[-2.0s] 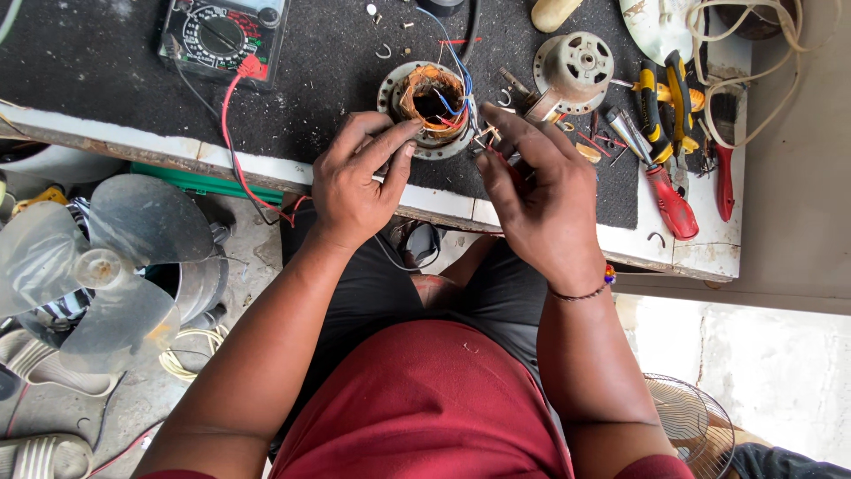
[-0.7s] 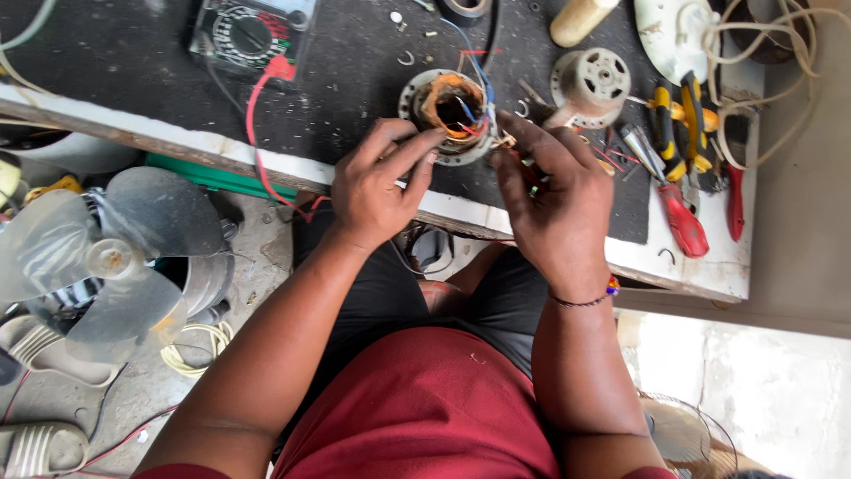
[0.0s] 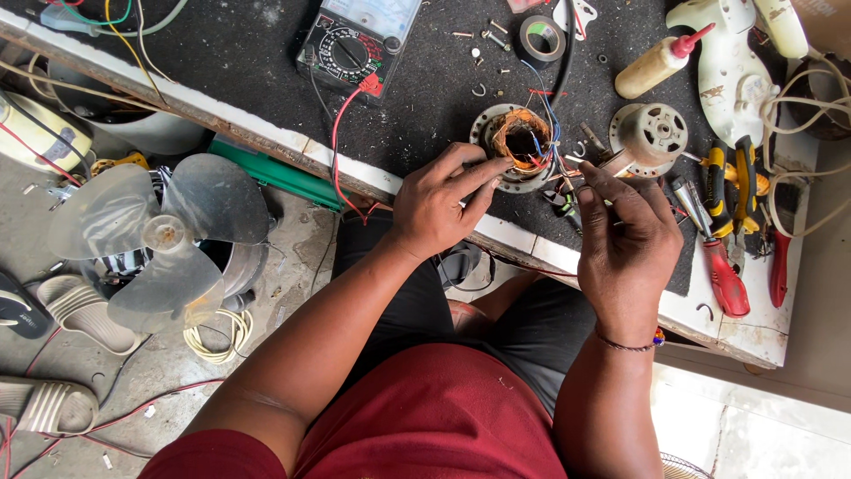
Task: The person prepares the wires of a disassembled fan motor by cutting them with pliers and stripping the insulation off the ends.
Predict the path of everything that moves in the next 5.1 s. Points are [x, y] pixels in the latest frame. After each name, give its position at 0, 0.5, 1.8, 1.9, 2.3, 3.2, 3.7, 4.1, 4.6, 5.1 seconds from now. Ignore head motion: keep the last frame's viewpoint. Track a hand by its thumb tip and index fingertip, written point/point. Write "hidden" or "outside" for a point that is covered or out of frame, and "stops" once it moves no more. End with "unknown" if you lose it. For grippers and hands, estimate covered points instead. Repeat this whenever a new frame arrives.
red multimeter test lead with probe: [609, 208] [611, 207] [557, 204] [559, 202] [567, 213] [567, 211] [571, 216] [577, 215] [570, 218] [575, 223]
right hand: [585, 184]/[584, 163] [590, 184]/[587, 163] [545, 200]/[551, 172] [548, 198]/[550, 172] [553, 196]/[551, 175] [554, 200]/[561, 168] [555, 197]/[552, 175] [561, 199]/[572, 159] [556, 195]/[550, 174] [561, 194]/[555, 175]

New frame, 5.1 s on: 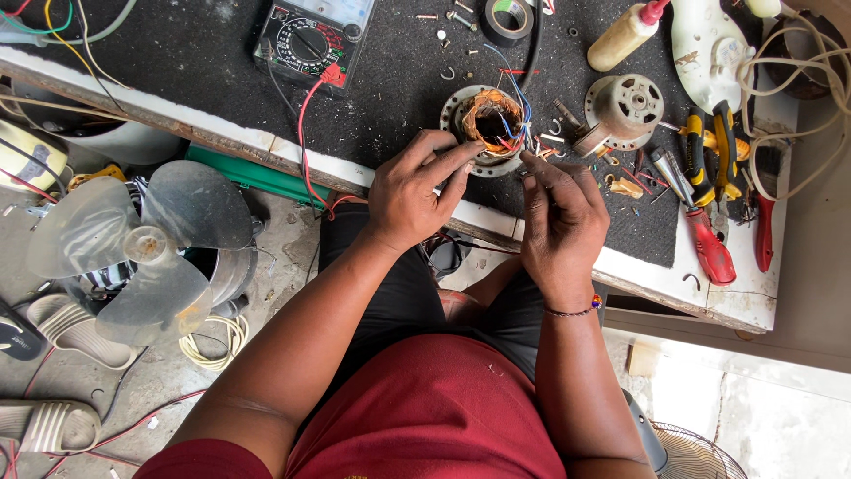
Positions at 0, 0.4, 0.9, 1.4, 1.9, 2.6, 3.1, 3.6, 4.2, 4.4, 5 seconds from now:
red multimeter test lead with probe: [549, 202] [551, 202] [533, 204] [523, 176] [525, 178] [531, 182] [609, 156] [540, 121] [555, 121] [556, 118] [554, 112]
black multimeter test lead with probe: [428, 261] [429, 261] [432, 257] [435, 258] [433, 258] [434, 260] [476, 243] [471, 244] stops
bunch of coloured fan motor wires: [524, 134] [524, 135] [525, 136] [525, 120] [524, 118] [526, 122] [526, 135] [499, 138] [506, 138] stops
right hand: [533, 173]/[525, 155] [534, 174]/[526, 155] [510, 181]/[517, 152] [503, 160]/[503, 124] [507, 155]/[495, 133] [510, 159]/[498, 141] [566, 129]/[568, 123] [508, 131]/[497, 111] [518, 124]/[503, 110] [520, 122]/[504, 109] [517, 117]/[503, 94]

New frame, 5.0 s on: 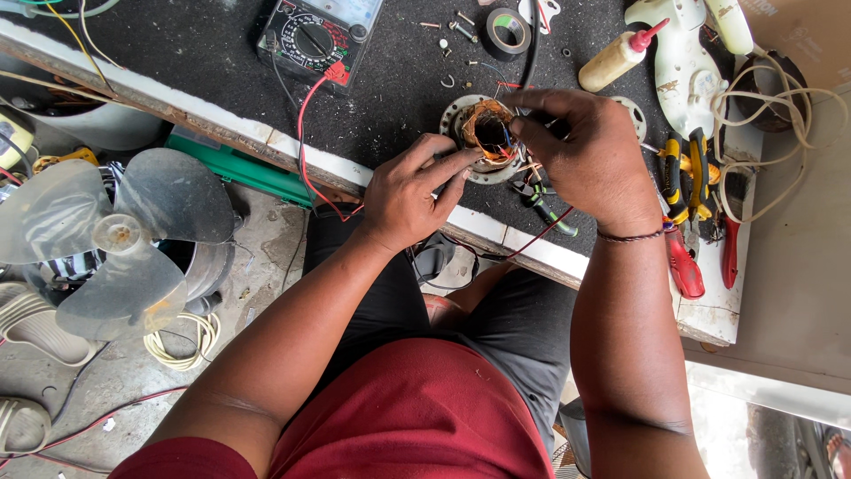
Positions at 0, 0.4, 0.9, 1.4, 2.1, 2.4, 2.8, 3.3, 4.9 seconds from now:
red multimeter test lead with probe: [552, 125] [552, 130] [545, 131] [543, 132] [544, 130] [559, 130] [534, 134] [557, 143] [505, 107]
black multimeter test lead with probe: [463, 247] [462, 247] [462, 246] [457, 247] [455, 245] [454, 245] [461, 248] [454, 245] [447, 157]
bunch of coloured fan motor wires: [507, 142] [505, 144] [503, 148] [505, 144] [505, 141] [511, 144] [504, 152] [508, 148] [530, 138]
right hand: [517, 128]/[504, 104] [519, 131]/[508, 109] [510, 135]/[498, 121] [513, 135]/[503, 118] [515, 129]/[505, 118] [524, 131]/[512, 109] [505, 143]/[502, 122] [515, 146]/[518, 134] [590, 171]/[602, 112]

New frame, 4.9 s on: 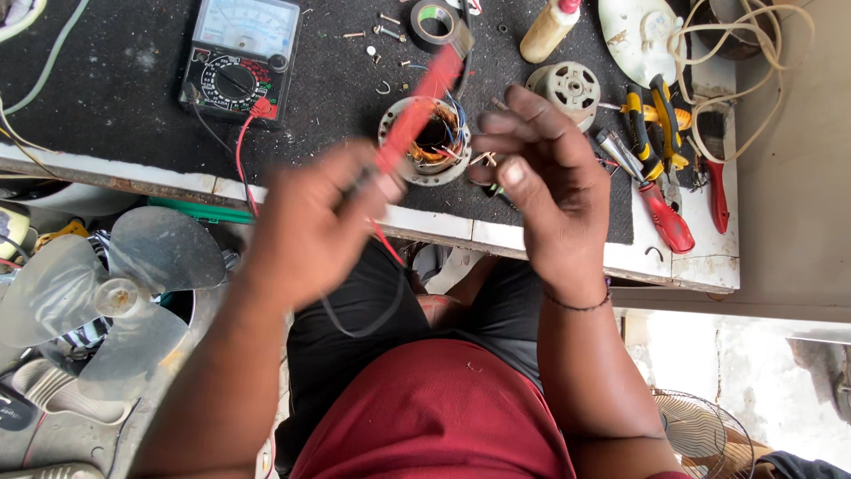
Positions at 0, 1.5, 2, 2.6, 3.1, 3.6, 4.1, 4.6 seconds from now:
red multimeter test lead with probe: [412, 117] hidden hidden [350, 133] stops
black multimeter test lead with probe: [366, 180] hidden hidden [325, 136] stops
right hand: [508, 166]/[515, 98] [492, 155]/[493, 142] [489, 161]/[492, 146] [483, 141]/[485, 141] [458, 146]/[459, 147] [459, 150]/[461, 150] [449, 151]/[455, 148] [449, 147]/[452, 147]

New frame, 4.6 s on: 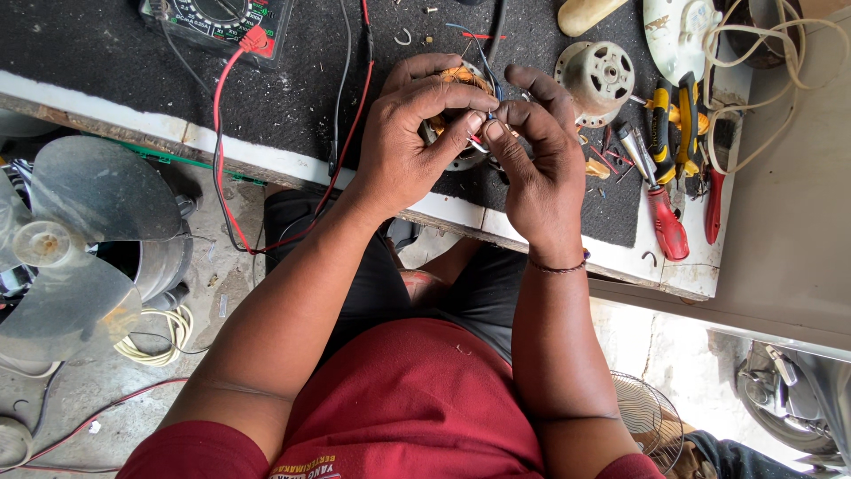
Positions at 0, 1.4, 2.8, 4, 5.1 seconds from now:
left hand: [478, 112]/[490, 104] [480, 119]/[487, 109] [473, 114]/[478, 114] [472, 116]/[475, 109] [465, 137]/[470, 122]
right hand: [490, 125]/[492, 125] [494, 125]/[499, 129] [490, 127]/[492, 129] [491, 128]/[492, 126] [501, 152]/[504, 141]

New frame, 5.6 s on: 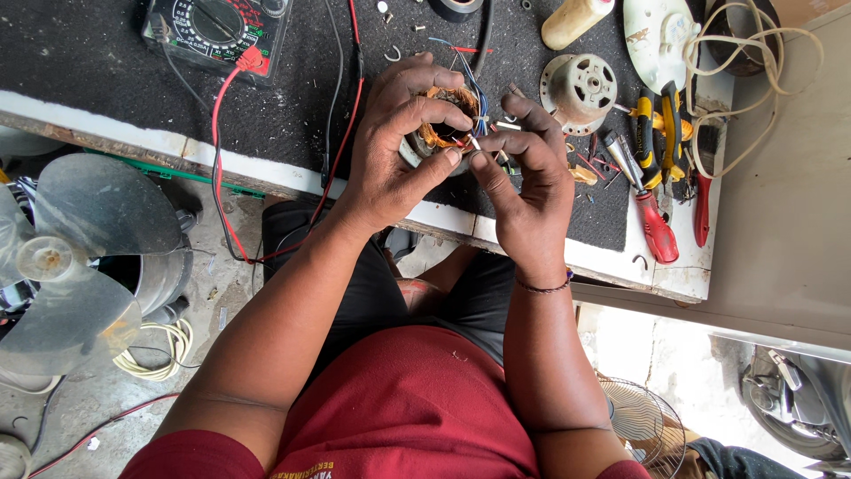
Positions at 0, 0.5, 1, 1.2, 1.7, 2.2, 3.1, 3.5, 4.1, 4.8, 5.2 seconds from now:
left hand: [459, 146]/[466, 128] [468, 143]/[481, 129] [464, 134]/[470, 134] [462, 133]/[467, 134] [461, 131]/[469, 133] [462, 130]/[471, 133] [444, 143]/[450, 131] [450, 134]/[453, 132] [450, 131]/[453, 130] [467, 143]/[479, 138] [467, 137]/[473, 138]
right hand: [477, 155]/[482, 149] [479, 155]/[482, 145] [479, 157]/[482, 149] [480, 157]/[483, 152] [480, 160]/[484, 156] [477, 163]/[482, 162] [465, 167]/[486, 141] [459, 151]/[474, 146] [472, 150]/[481, 152] stops

